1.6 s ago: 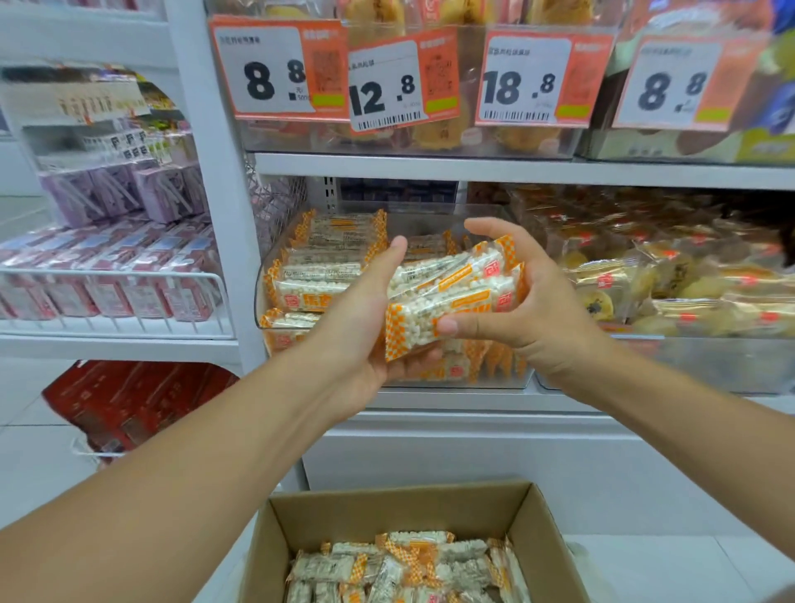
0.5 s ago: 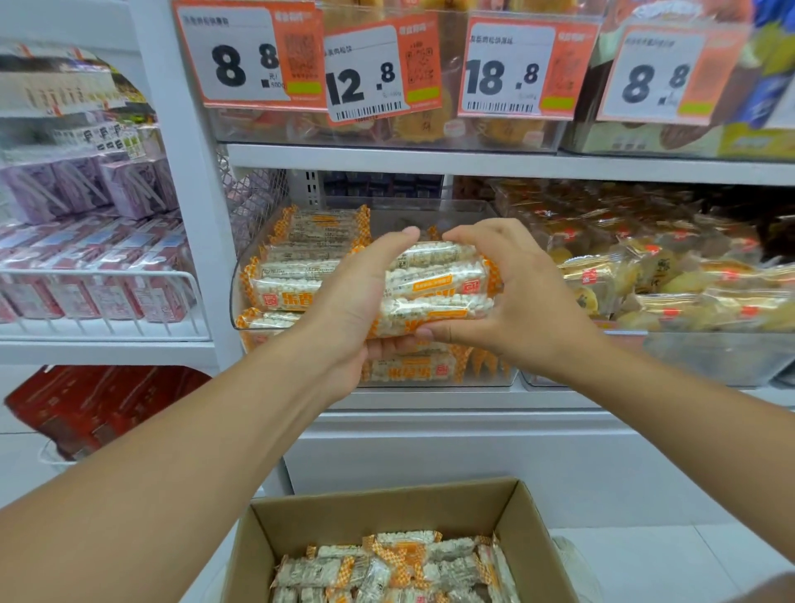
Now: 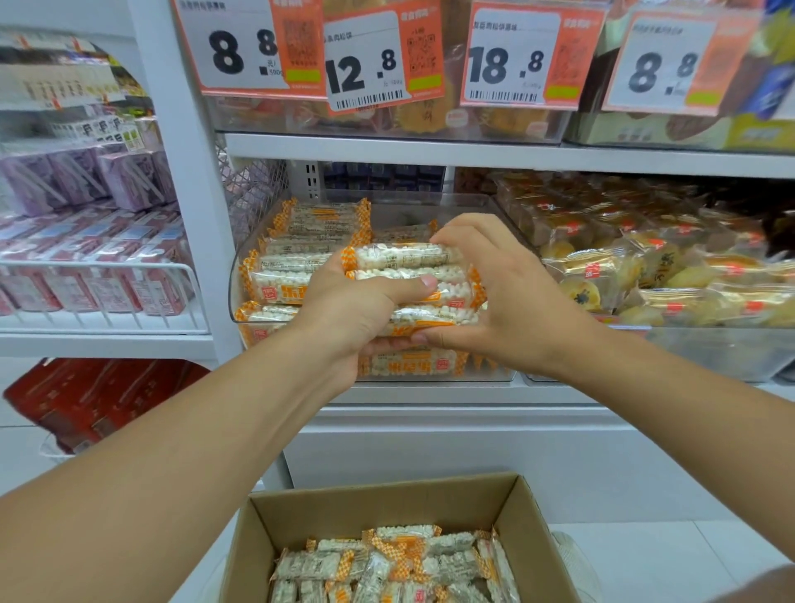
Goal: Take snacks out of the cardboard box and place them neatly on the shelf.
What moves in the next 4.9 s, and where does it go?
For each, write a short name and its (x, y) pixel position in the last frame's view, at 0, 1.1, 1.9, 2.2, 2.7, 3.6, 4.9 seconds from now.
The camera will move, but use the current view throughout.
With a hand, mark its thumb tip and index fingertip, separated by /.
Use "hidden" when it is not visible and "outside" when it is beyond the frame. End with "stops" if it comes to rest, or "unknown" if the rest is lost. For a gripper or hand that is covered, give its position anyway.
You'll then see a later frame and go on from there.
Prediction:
bunch of orange-and-white snack bars: (412, 286) (408, 223) (393, 222) (386, 222) (409, 220) stops
left hand: (444, 279)/(350, 246) (315, 285)/(320, 237) (326, 279)/(329, 234) (326, 282)/(333, 233) (353, 304)/(354, 294) outside (502, 386)/(473, 359)
right hand: (417, 334)/(428, 240) (395, 237)/(423, 200) (380, 223)/(397, 187) (377, 233)/(398, 196) (459, 313)/(455, 351) outside (463, 305)/(441, 320)

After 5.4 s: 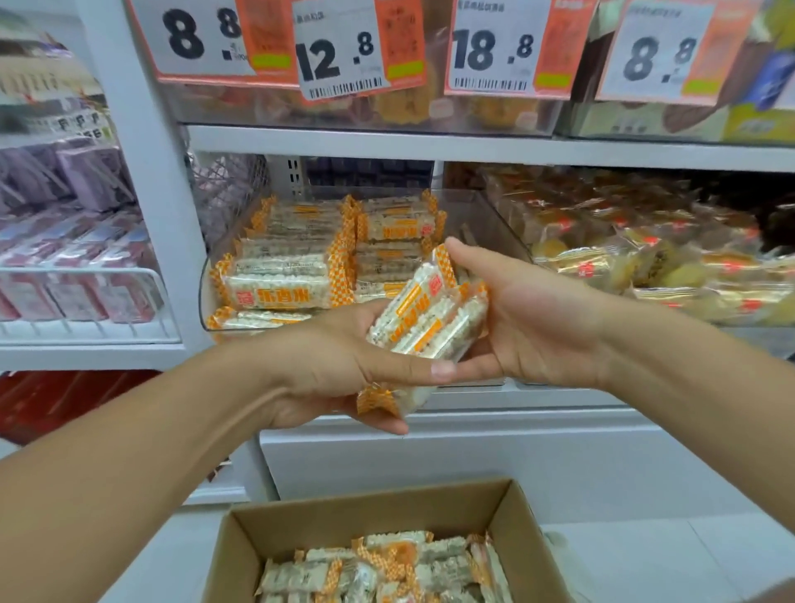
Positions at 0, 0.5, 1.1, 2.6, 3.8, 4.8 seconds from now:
bunch of orange-and-white snack bars: (420, 329) (427, 363) (397, 268) (372, 246) hidden hidden
left hand: (440, 370)/(441, 328) (452, 353)/(446, 343) (334, 219)/(341, 232) (295, 285)/(304, 235) outside outside
right hand: (444, 241)/(404, 301) (441, 389)/(412, 308) (402, 286)/(415, 247) (363, 243)/(367, 196) outside (422, 558)/(413, 570)

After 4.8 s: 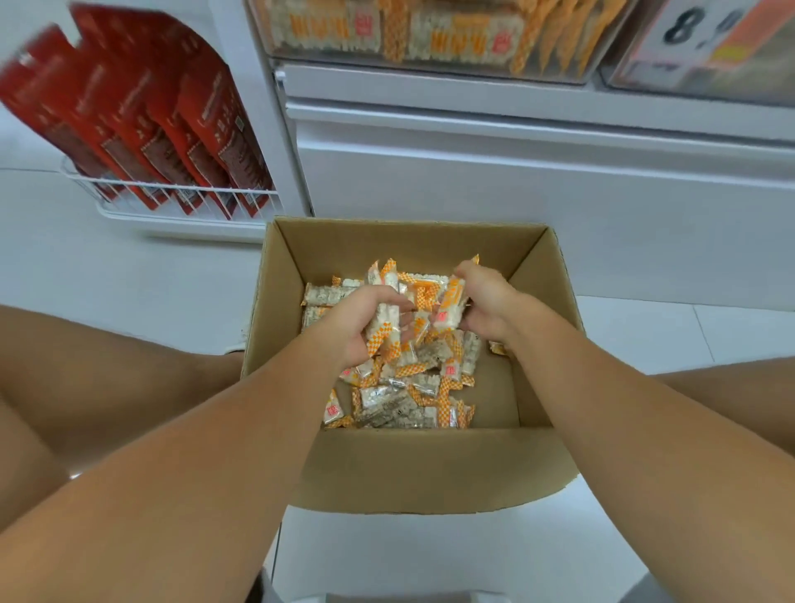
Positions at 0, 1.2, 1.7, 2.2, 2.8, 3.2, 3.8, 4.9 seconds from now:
bunch of orange-and-white snack bars: (395, 313) outside outside outside outside outside outside hidden
left hand: (408, 304)/(412, 305) outside outside outside outside outside (388, 244)/(369, 234) (362, 326)/(339, 320)
right hand: (451, 272)/(441, 282) outside outside outside outside outside (440, 263)/(462, 266) (440, 333)/(444, 340)

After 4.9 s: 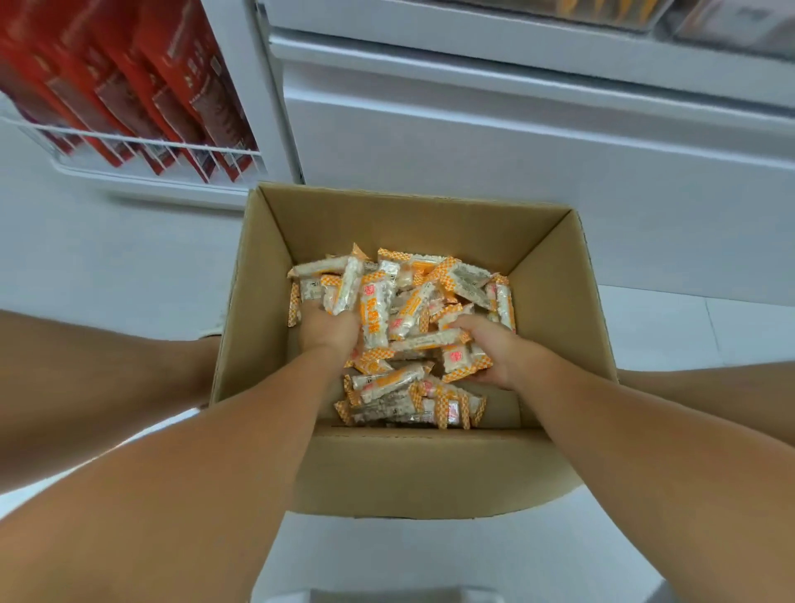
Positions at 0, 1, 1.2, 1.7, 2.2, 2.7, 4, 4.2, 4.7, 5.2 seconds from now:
bunch of orange-and-white snack bars: (345, 292) outside outside outside outside outside hidden hidden hidden outside
orange-and-white wrapped snack bar: hidden outside outside hidden outside outside outside outside outside (384, 190)
left hand: (356, 314)/(330, 306) outside outside outside outside outside unknown
right hand: (442, 326)/(445, 331) outside outside unknown

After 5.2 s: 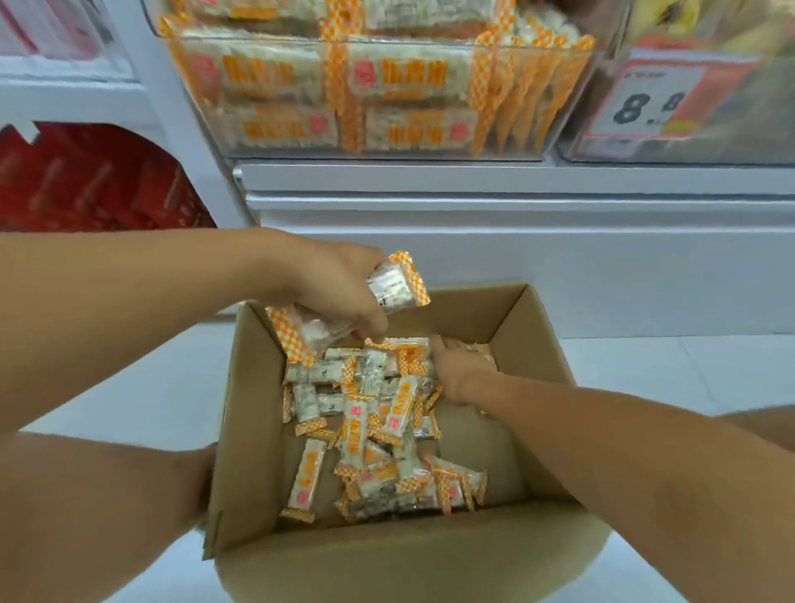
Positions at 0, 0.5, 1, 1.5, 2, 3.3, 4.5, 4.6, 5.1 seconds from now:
orange-and-white wrapped snack bar: (352, 306) (361, 237) (422, 80) outside outside outside outside outside hidden
small bunch of orange-and-white snack bars: hidden (441, 294) (508, 28) outside outside outside outside outside outside
left hand: (382, 335)/(385, 297) (413, 179)/(407, 222) outside/(442, 24) outside outside outside outside outside outside
right hand: (451, 385)/(438, 348) (445, 283)/(429, 293) (506, 8)/(529, 16) outside outside outside outside outside outside

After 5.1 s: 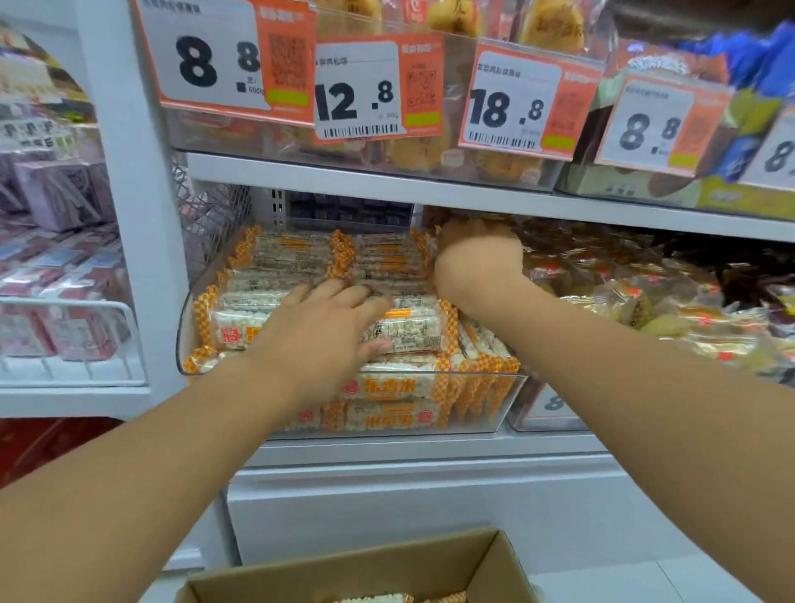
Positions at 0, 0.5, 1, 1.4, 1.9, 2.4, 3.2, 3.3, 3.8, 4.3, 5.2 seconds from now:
small bunch of orange-and-white snack bars: (454, 257) (426, 247) (440, 266) (439, 257) hidden hidden hidden hidden hidden hidden hidden
handful of orange-and-white snack bars: hidden hidden hidden hidden hidden hidden hidden hidden outside (410, 484) (413, 332)
left hand: (391, 331)/(394, 285) (387, 333)/(394, 286) (387, 334)/(394, 286) (386, 333)/(390, 284) (391, 334)/(392, 278) outside outside outside outside (392, 427)/(423, 434) (433, 310)/(395, 276)
right hand: (447, 260)/(452, 243) (412, 261)/(443, 261) (438, 267)/(432, 262) (451, 274)/(457, 293) (430, 251)/(452, 292) outside outside outside outside (447, 471)/(427, 472) (449, 406)/(433, 270)

